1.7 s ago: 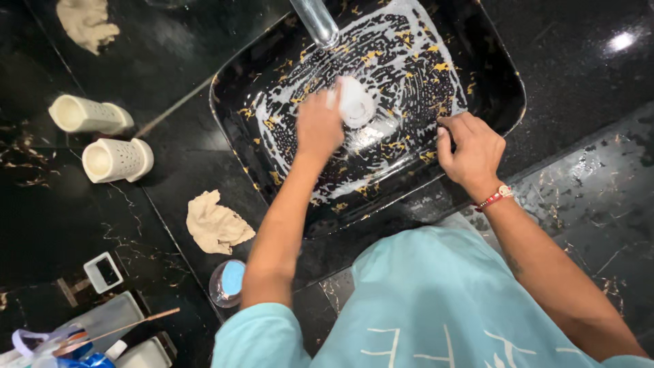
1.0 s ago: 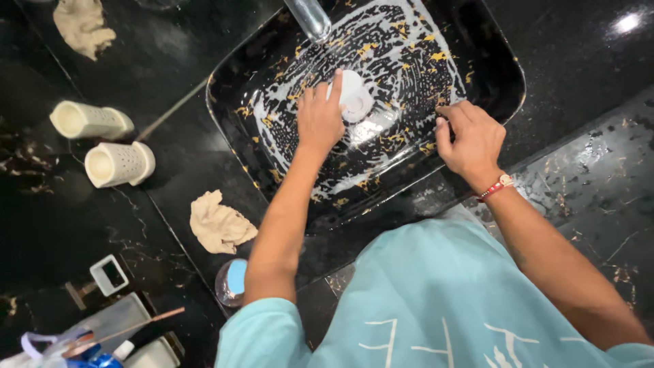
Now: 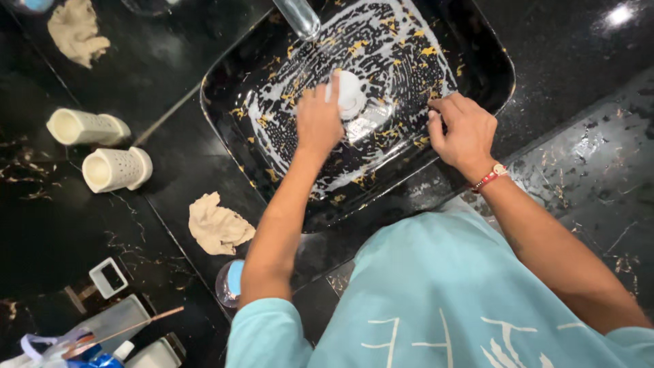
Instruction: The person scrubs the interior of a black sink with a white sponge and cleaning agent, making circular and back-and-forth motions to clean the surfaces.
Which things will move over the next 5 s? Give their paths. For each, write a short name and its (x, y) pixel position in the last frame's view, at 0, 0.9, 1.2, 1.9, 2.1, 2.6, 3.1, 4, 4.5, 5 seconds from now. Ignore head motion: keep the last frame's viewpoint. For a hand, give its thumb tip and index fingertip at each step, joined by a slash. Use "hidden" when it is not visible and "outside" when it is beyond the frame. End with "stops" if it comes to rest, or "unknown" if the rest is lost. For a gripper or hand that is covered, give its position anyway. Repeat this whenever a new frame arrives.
white oval scrubbing sponge: (342, 89) (342, 82) (362, 90) (354, 97) (350, 79) (335, 116) (364, 92) (342, 93) (344, 104) (385, 97)
left hand: (330, 113)/(333, 72) (333, 108)/(333, 66) (361, 112)/(352, 74) (342, 114)/(360, 80) (336, 96)/(347, 62) (341, 137)/(321, 109) (351, 108)/(369, 77) (335, 113)/(335, 77) (353, 123)/(330, 94) (397, 130)/(376, 109)
right hand: (435, 115)/(433, 109) (436, 113)/(435, 108) (437, 113)/(436, 109) (439, 111)/(436, 109) (438, 112)/(435, 109) (438, 113)/(435, 109) (439, 110)/(436, 107) (438, 114)/(435, 111) (437, 114)/(436, 113) (387, 111)/(397, 84)

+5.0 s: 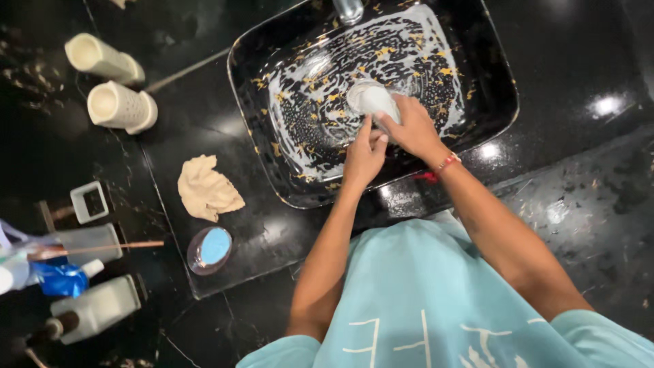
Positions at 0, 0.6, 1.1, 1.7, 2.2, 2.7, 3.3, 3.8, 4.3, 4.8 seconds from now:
white oval scrubbing sponge: (379, 105) (373, 97) (373, 87) (370, 85) (402, 75) (372, 82) (371, 91) (374, 89) (381, 102) (369, 85)
left hand: (384, 137)/(368, 116) (374, 148)/(356, 135) (372, 149)/(352, 136) (382, 160)/(356, 134) (385, 162)/(356, 132) stops
right hand: (379, 118)/(392, 95) (377, 116)/(370, 91) (378, 107)/(374, 87) (380, 103)/(368, 84) (416, 83)/(397, 81) (392, 91)/(374, 88) (389, 100)/(371, 89) (389, 103)/(371, 92) (393, 111)/(374, 101) (379, 100)/(365, 88)

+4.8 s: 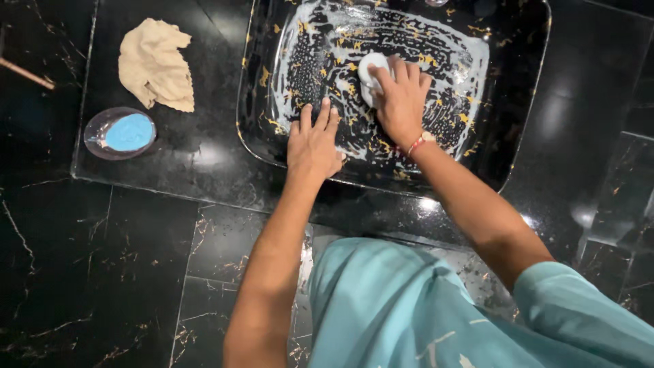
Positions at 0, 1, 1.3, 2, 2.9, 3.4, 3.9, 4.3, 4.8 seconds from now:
left hand: (341, 157)/(333, 108) (342, 151)/(332, 103) (338, 139)/(331, 102) (324, 105)/(325, 81) (322, 108)/(324, 83) (322, 112)/(323, 87) (329, 107)/(326, 86) (327, 110)/(325, 86) (321, 108)/(322, 85)
right hand: (374, 92)/(371, 71) (376, 103)/(370, 77) (375, 98)/(374, 68) (365, 92)/(369, 64) (370, 84)/(375, 57) (368, 90)/(374, 63) (370, 89)/(376, 63) (370, 88)/(375, 60) (376, 89)/(369, 52)

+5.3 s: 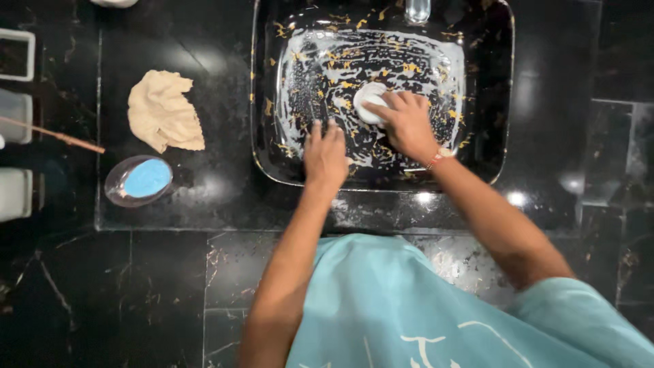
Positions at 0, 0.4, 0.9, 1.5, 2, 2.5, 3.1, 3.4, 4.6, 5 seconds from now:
white oval scrubbing sponge: (374, 108) (387, 114) (396, 97) (391, 99) (390, 101) (389, 80) (393, 83) (404, 93) (394, 107) (360, 116)
left hand: (346, 158)/(337, 129) (351, 147)/(339, 138) (349, 158)/(340, 139) (347, 152)/(338, 139) (348, 151)/(339, 138) (347, 153)/(339, 141) (344, 152)/(334, 140) (345, 154)/(334, 141) (325, 152)/(317, 137) (330, 150)/(322, 135)
right hand: (390, 121)/(370, 100) (400, 125)/(379, 104) (401, 110)/(386, 94) (401, 116)/(380, 103) (405, 115)/(382, 103) (400, 94)/(377, 86) (398, 98)/(381, 83) (406, 121)/(392, 100) (385, 125)/(384, 101) (370, 128)/(359, 101)

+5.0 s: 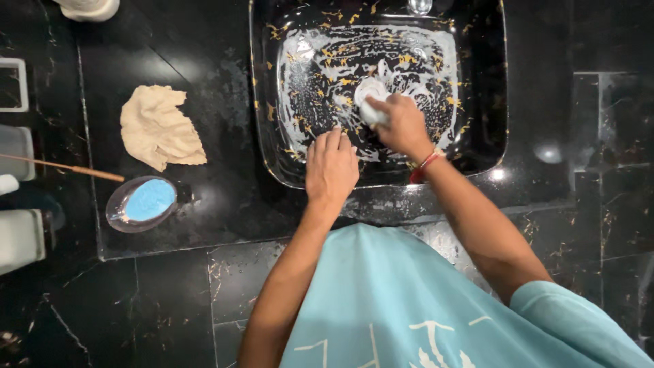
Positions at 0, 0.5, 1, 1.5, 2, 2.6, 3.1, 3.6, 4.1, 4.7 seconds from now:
white oval scrubbing sponge: (375, 109) (380, 99) (394, 83) (387, 88) (390, 96) (397, 110) (363, 84) (360, 81) (366, 89) (382, 81)
left hand: (355, 149)/(345, 134) (351, 148)/(340, 135) (351, 150)/(339, 136) (350, 150)/(339, 137) (346, 148)/(334, 137) (374, 140)/(360, 117) (345, 100)/(372, 78) (335, 100)/(370, 77) (338, 103)/(377, 88) (355, 87)/(394, 83)
right hand: (386, 120)/(374, 94) (393, 115)/(374, 95) (399, 101)/(381, 78) (396, 105)/(375, 89) (399, 102)/(378, 95) (388, 108)/(404, 80) (443, 152)/(440, 148) (438, 151)/(438, 147) (434, 152)/(434, 148) (441, 149)/(440, 147)

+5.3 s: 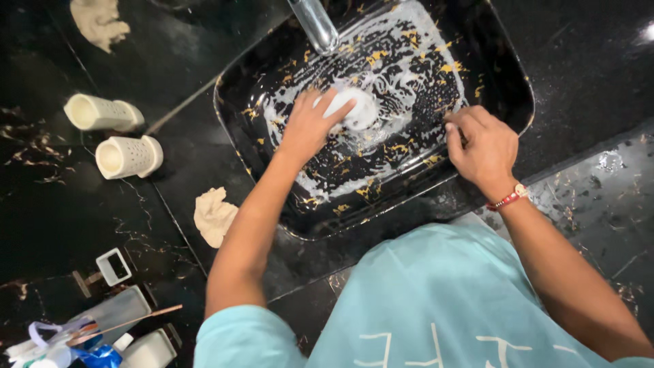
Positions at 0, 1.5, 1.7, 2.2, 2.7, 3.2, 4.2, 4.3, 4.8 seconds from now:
white oval scrubbing sponge: (345, 104) (370, 107) (352, 90) (352, 110) (358, 104) (357, 121) (355, 86) (367, 99) (358, 107)
left hand: (325, 120)/(353, 100) (344, 123)/(379, 109) (338, 107)/(357, 88) (325, 121)/(363, 111) (338, 122)/(369, 99) (345, 139)/(365, 113) (345, 108)/(362, 73) (361, 132)/(373, 91) (343, 121)/(365, 100)

